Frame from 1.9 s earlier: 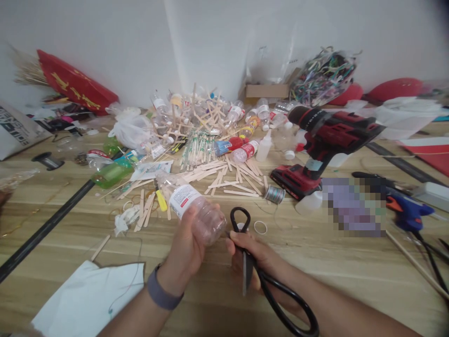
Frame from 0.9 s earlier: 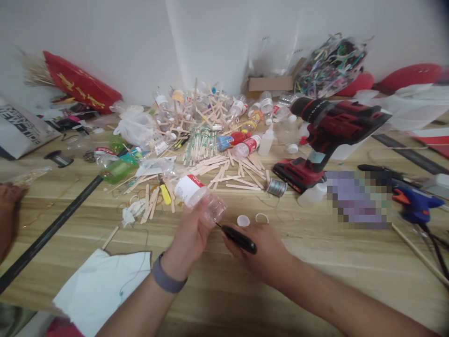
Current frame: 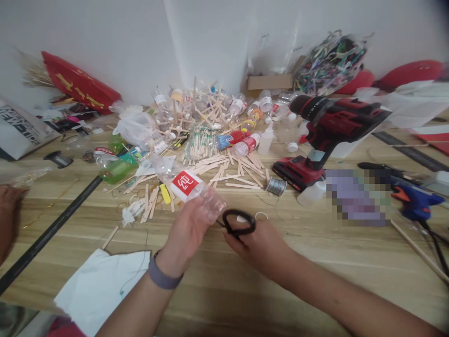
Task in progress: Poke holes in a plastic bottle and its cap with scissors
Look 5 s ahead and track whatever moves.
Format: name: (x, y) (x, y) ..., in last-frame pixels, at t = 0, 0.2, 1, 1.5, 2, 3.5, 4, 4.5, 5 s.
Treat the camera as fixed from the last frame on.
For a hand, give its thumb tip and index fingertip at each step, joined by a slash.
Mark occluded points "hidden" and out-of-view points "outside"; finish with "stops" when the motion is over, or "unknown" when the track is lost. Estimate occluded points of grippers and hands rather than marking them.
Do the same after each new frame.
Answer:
large black scissors: (236, 227) (222, 248) (247, 237) (246, 240) (255, 230) (251, 251) (239, 240) (246, 239) (250, 246)
right hand: (228, 232)/(229, 236) (235, 236)/(228, 238) (223, 225)/(226, 236) (226, 226)/(225, 236) (229, 210)/(227, 228) (224, 216)/(223, 245) (236, 225)/(229, 224) (232, 221)/(229, 228) (221, 216)/(225, 245)

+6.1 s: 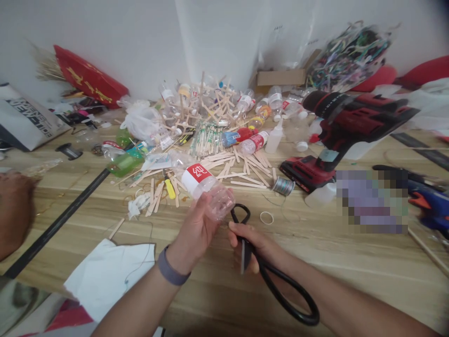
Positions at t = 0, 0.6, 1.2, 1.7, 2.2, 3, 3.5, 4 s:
clear plastic bottle with red and white label: (203, 185) (201, 188) (202, 192) (203, 192) (203, 190) (192, 185) (179, 182) (175, 185)
large black scissors: (257, 258) (243, 247) (237, 250) (237, 250) (242, 242) (312, 258) (285, 257) (245, 256)
left hand: (209, 186)/(221, 186) (197, 185)/(214, 186) (202, 186)/(217, 190) (203, 185)/(219, 192) (211, 188)/(218, 189) (185, 178)/(196, 176) (182, 180)/(191, 175) (183, 178)/(194, 178)
right hand: (225, 220)/(230, 246) (236, 226)/(235, 231) (241, 225)/(235, 228) (241, 224)/(236, 228) (234, 227)/(233, 235) (292, 250)/(315, 269) (212, 203)/(211, 201) (196, 203)/(200, 207)

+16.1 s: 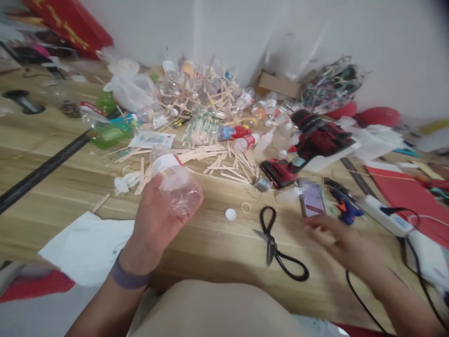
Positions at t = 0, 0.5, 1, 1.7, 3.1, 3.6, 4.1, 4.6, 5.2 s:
clear plastic bottle with red and white label: (174, 182) (184, 195) (217, 206) (184, 181) (167, 176) (175, 177) (186, 182) (191, 183) (192, 184)
large black scissors: (275, 248) (310, 247) (247, 210) (235, 226) (243, 234) (241, 228) (243, 219) stops
left hand: (164, 176)/(177, 169) (173, 186)/(203, 187) (209, 193)/(233, 207) (177, 172)/(190, 173) (184, 182)/(182, 166) (188, 177)/(192, 169) (179, 173)/(193, 171) (187, 179)/(197, 174) (193, 182)/(200, 174)
right hand: (308, 224)/(303, 222) (313, 257)/(311, 273) (236, 213)/(242, 206) (234, 237)/(232, 204) (230, 232)/(224, 214) (228, 224)/(228, 208) (228, 224)/(233, 201) stops

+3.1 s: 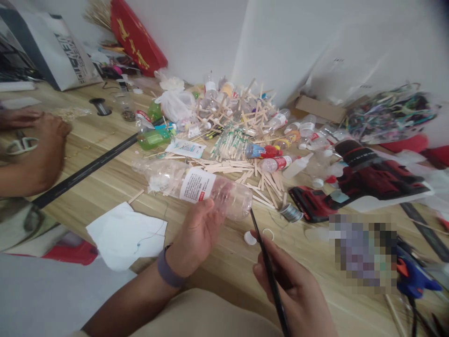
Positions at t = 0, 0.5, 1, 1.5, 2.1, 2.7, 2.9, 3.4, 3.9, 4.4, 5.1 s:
clear plastic bottle with red and white label: (200, 186) (206, 189) (214, 195) (218, 197) (219, 198) (227, 204) (230, 205) (225, 203) (219, 199) (217, 199) (194, 195)
large black scissors: (269, 267) (265, 258) (271, 250) (270, 252) (272, 252) (276, 251) (285, 257) (290, 249) (297, 246) (298, 247) (299, 275)
left hand: (215, 196)/(215, 180) (218, 192)/(223, 184) (209, 185)/(222, 186) (215, 192)/(226, 189) (220, 196)/(228, 189) (227, 199)/(238, 194) (224, 196)/(239, 194) (220, 194)/(232, 192) (223, 191)/(231, 195) (219, 193)/(231, 196) (248, 234)/(239, 207)
right hand: (253, 260)/(247, 237) (251, 250)/(251, 232) (252, 250)/(259, 226) (252, 250)/(260, 227) (255, 249)/(262, 228) (258, 246)/(263, 230) (266, 246)/(264, 233) (269, 245)/(278, 223) (279, 243)/(286, 222) (280, 245)/(285, 224) (259, 258)/(255, 241)

